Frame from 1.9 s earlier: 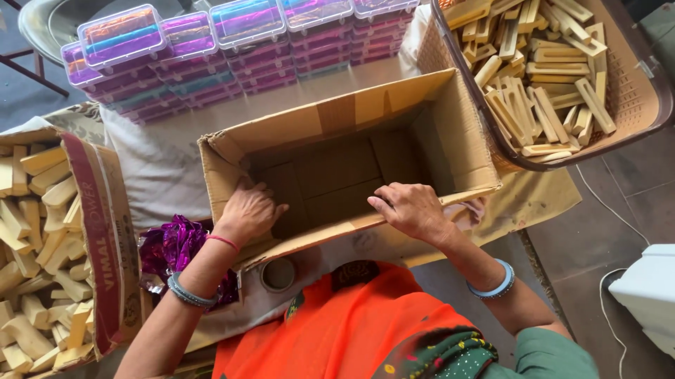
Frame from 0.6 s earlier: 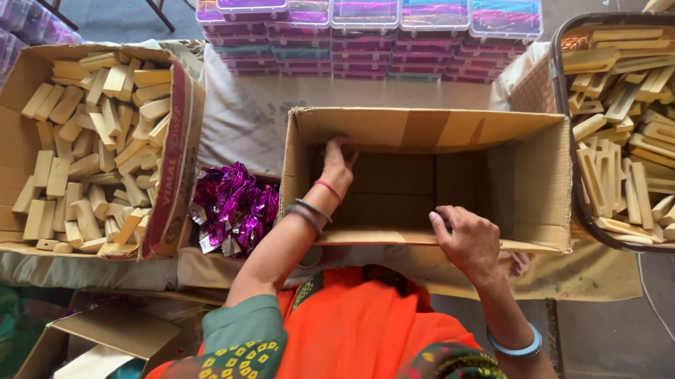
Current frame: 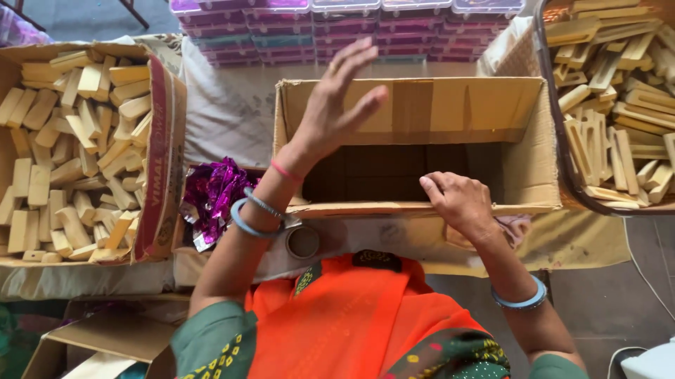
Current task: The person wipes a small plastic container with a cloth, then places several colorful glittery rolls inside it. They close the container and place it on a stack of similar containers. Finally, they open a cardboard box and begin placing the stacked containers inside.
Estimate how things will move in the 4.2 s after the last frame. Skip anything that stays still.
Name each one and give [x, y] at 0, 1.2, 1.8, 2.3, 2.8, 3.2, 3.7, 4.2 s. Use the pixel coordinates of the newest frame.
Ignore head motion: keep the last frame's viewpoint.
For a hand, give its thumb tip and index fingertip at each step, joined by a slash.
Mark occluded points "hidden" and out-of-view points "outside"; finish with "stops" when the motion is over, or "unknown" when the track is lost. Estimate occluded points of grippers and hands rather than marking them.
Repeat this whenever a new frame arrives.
open brown cardboard box: [415, 149] [411, 153] [429, 149] [427, 156] [430, 158] [417, 153] [407, 147] [394, 149]
left hand: [385, 99]/[376, 61] [386, 83]/[347, 95] [379, 104]/[360, 91] [379, 108]/[359, 97] [384, 103]/[366, 98] [377, 82]/[368, 86] [325, 90]/[319, 62] [321, 118]/[312, 74]
right hand: [425, 180]/[430, 181] [424, 186]/[428, 182] [412, 199]/[439, 213] [404, 201]/[426, 205] [307, 174]/[303, 187] [329, 166]/[321, 155] [233, 206]/[232, 160] [431, 169]/[443, 167]

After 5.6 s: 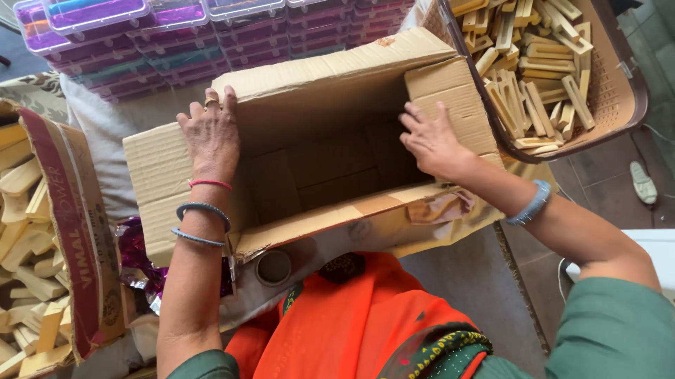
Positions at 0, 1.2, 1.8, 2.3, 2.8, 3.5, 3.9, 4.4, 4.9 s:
open brown cardboard box: [337, 149] [345, 138] [343, 135] [353, 159] [352, 169] [327, 182] [320, 176] [324, 155] [321, 159]
left hand: [219, 121]/[225, 86] [226, 112]/[224, 80] [235, 119]/[230, 86] [264, 130]/[239, 85] [259, 111]/[236, 96] [282, 101]/[253, 95] [277, 101]/[248, 102] [258, 91]/[230, 95] [274, 92]/[240, 93]
right hand: [426, 147]/[417, 138] [423, 125]/[423, 120] [392, 137]/[401, 136] [451, 232]/[445, 219] [405, 245]/[411, 202] [386, 188]/[388, 177] [415, 171]/[401, 155] [468, 70]/[489, 52] [441, 109]/[459, 95]

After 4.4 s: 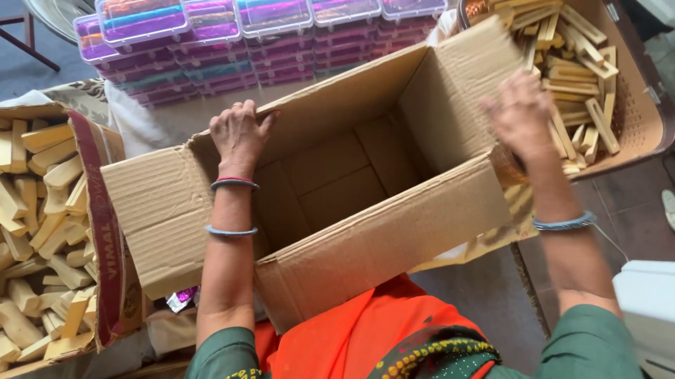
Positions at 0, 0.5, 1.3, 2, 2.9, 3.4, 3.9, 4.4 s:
open brown cardboard box: [337, 179] [334, 181] [328, 185] [338, 171] [332, 150] [320, 152] [310, 154] [312, 154]
clear containers with blue, purple and brown rolls: [274, 15] [274, 15] [274, 15] [274, 15] [274, 15] [274, 15] [255, 12] [255, 15]
left hand: [278, 115]/[251, 117] [294, 116]/[260, 116] [296, 108]/[263, 119] [305, 89]/[273, 96] [297, 87]/[265, 95] [288, 85]/[264, 102] stops
right hand: [484, 104]/[505, 88] [455, 139]/[473, 125] [419, 54]/[431, 46] [431, 44]/[428, 52] [371, 1]/outside [280, 42]/outside [285, 42]/outside [288, 47]/outside

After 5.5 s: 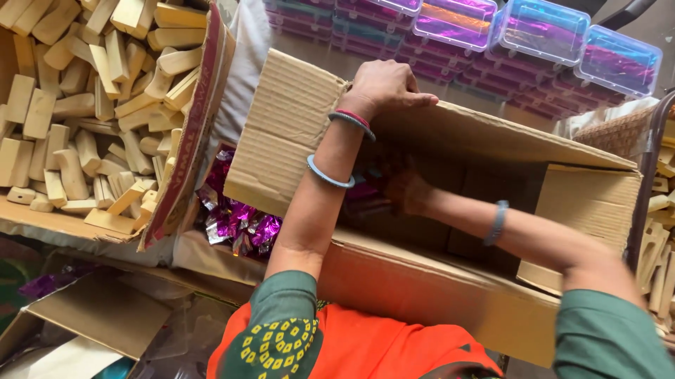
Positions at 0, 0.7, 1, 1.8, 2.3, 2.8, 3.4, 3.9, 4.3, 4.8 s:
open brown cardboard box: [438, 205] [438, 200] [437, 197] [437, 211] [433, 204] [433, 207] [447, 203] [458, 189] [464, 196] [455, 208]
clear containers with blue, purple and brown rolls: [369, 192] [372, 159] [372, 156] [379, 156] stops
clear containers with blue, purple and brown rolls: [543, 32] [543, 32] [543, 32] [543, 32] [543, 32] [543, 32] [543, 32] [541, 26] [542, 29] [541, 60]
right hand: [415, 207]/[382, 182] [377, 198]/[368, 182] [367, 193]/[365, 184] [567, 238]/[554, 214] [593, 222]/[630, 214] [653, 175]/[620, 187] [549, 84]/[587, 32] [533, 72]/outside [540, 70]/outside [536, 127]/[566, 7]

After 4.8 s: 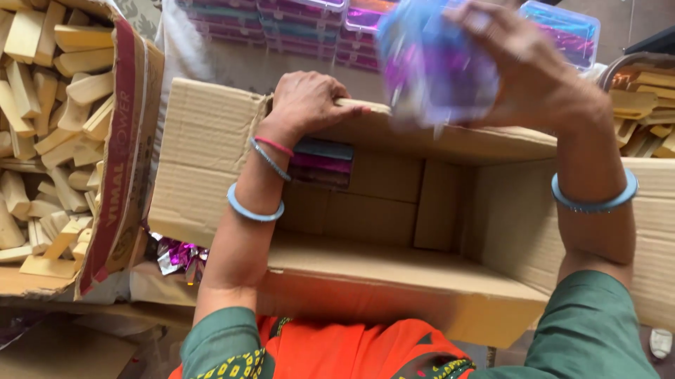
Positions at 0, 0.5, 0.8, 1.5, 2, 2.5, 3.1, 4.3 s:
open brown cardboard box: [395, 211] [400, 208] [400, 208] [399, 209] [395, 209] [390, 211] [392, 207] [379, 192]
clear containers with blue, purple and brown rolls: [436, 63] [396, 180] [383, 189] [322, 210] [330, 212] [321, 212] stops
left hand: [367, 112]/[343, 105] [372, 112]/[344, 98] [373, 114]/[344, 102] [375, 114]/[344, 106] [374, 117]/[344, 105] [371, 116]/[343, 105] [371, 110]/[339, 106] [362, 98]/[334, 101]
right hand: [451, 126]/[450, 6] [417, 211]/[395, 162] [409, 209]/[385, 170] [326, 233]/[320, 195] [337, 231]/[337, 204] [338, 225]/[345, 211] [408, 54]/[406, 57] outside

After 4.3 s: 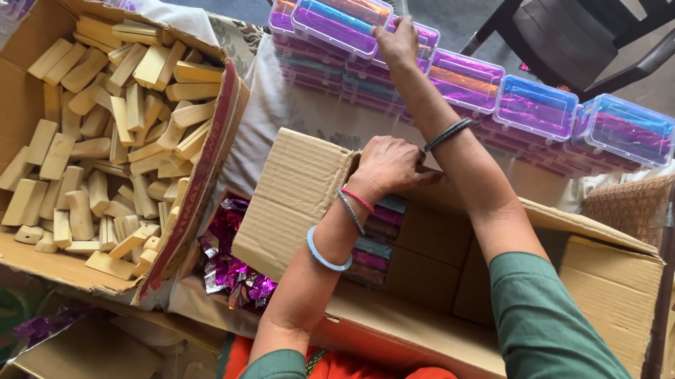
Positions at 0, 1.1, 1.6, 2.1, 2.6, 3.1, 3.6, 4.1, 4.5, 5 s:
open brown cardboard box: [443, 274] [447, 271] [452, 282] [449, 300] [451, 298] [450, 300] [448, 292] [451, 291] [457, 289] [459, 299]
clear container with orange, blue and purple rolls: [341, 20] [342, 24] [444, 94] [489, 306] [443, 261] [438, 257] [430, 250] [427, 251] [427, 249] [431, 255]
left hand: [442, 181]/[410, 174] [445, 181]/[413, 174] [451, 187]/[416, 176] [454, 202]/[419, 184] [457, 202]/[420, 185] [455, 204]/[423, 183] stops
right hand: [373, 31]/[391, 24] [360, 47]/[378, 3] [508, 55]/[505, 60] [485, 280]/[501, 263] [462, 266]/[463, 264] [449, 279]/[447, 275] [442, 291]/[443, 282] [447, 321]/[446, 309] [433, 303]/[431, 292] [444, 276]/[446, 271]

